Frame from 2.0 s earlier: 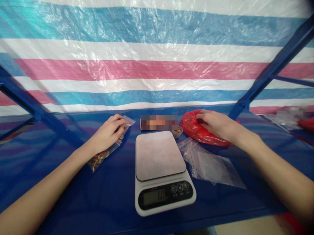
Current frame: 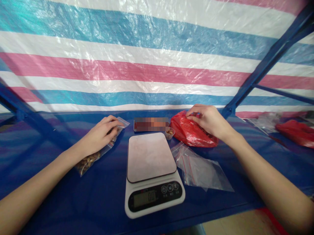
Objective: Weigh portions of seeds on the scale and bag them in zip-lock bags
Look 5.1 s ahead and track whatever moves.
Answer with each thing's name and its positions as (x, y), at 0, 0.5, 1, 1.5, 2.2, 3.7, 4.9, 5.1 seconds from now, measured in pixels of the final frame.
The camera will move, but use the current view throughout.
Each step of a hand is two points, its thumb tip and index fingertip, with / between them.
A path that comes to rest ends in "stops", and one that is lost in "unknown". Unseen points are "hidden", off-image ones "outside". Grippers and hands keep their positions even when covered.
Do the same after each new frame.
right hand: (190, 116)/(186, 119) (185, 114)/(183, 117) (168, 129)/(167, 132) (168, 128)/(168, 130) (169, 131)/(167, 132) (176, 125)/(171, 128) (175, 141)/(173, 143) (176, 141)/(173, 143)

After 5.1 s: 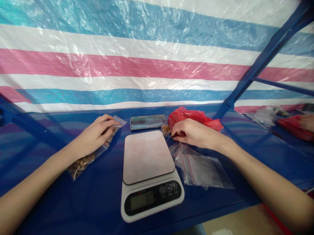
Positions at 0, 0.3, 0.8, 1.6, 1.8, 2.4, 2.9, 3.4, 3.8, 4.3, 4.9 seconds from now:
right hand: (174, 138)/(171, 140) (175, 138)/(173, 140) (172, 129)/(171, 129) (176, 125)/(168, 128) (176, 127)/(167, 132) (191, 113)/(185, 114) (190, 122)/(186, 126) (190, 113)/(184, 116) (167, 127)/(164, 120) (173, 122)/(169, 126) (183, 126)/(169, 133)

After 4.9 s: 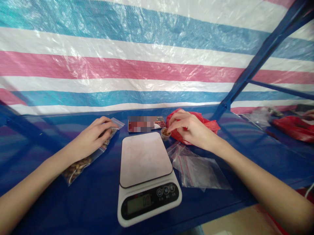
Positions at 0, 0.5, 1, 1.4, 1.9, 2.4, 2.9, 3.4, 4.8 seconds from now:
small clear plastic cup of seeds: (165, 134) (165, 134) (166, 134) (163, 128) (148, 150) stops
right hand: (181, 127)/(167, 134) (168, 132)/(164, 131) (167, 138)/(164, 129) (163, 133)/(162, 126) (159, 132)/(159, 128) (178, 113)/(178, 119) (188, 109)/(184, 110) unknown

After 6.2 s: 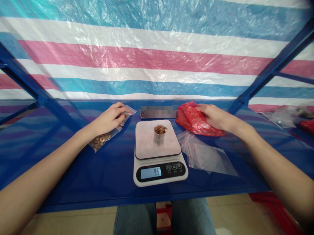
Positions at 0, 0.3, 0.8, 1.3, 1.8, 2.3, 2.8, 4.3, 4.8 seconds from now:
right hand: (203, 118)/(190, 117) (198, 118)/(189, 118) (199, 118)/(190, 120) (204, 117)/(192, 116) (203, 116)/(195, 114) (211, 123)/(196, 122) (204, 112)/(201, 116) (157, 128)/(156, 126) (159, 128)/(157, 128)

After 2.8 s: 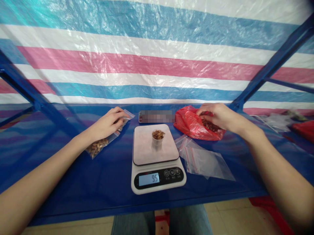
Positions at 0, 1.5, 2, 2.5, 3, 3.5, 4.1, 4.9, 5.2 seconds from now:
right hand: (201, 116)/(198, 120) (154, 134)/(153, 131) (156, 134)/(154, 133) (159, 126)/(155, 128) (162, 127)/(160, 126) (160, 127)/(156, 131) (171, 114)/(169, 114) (192, 105)/(186, 107) (188, 111)/(178, 112)

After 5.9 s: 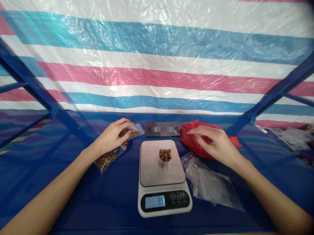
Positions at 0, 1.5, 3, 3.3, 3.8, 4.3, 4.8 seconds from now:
empty clear zip-lock bag: (217, 187) (165, 95) (166, 114) (165, 108) (169, 103) (160, 102) (156, 108)
left hand: (131, 130)/(135, 127) (175, 87)/(169, 103) (173, 103)/(162, 109) (161, 105)/(159, 109) (173, 119)/(176, 97) (161, 103)/(165, 96) (157, 109)/(160, 107)
right hand: (195, 135)/(186, 136) (165, 93)/(168, 95) (162, 105)/(164, 107) (165, 106)/(171, 107) (168, 102)/(173, 97) (164, 101)/(166, 103) (166, 114)/(151, 113)

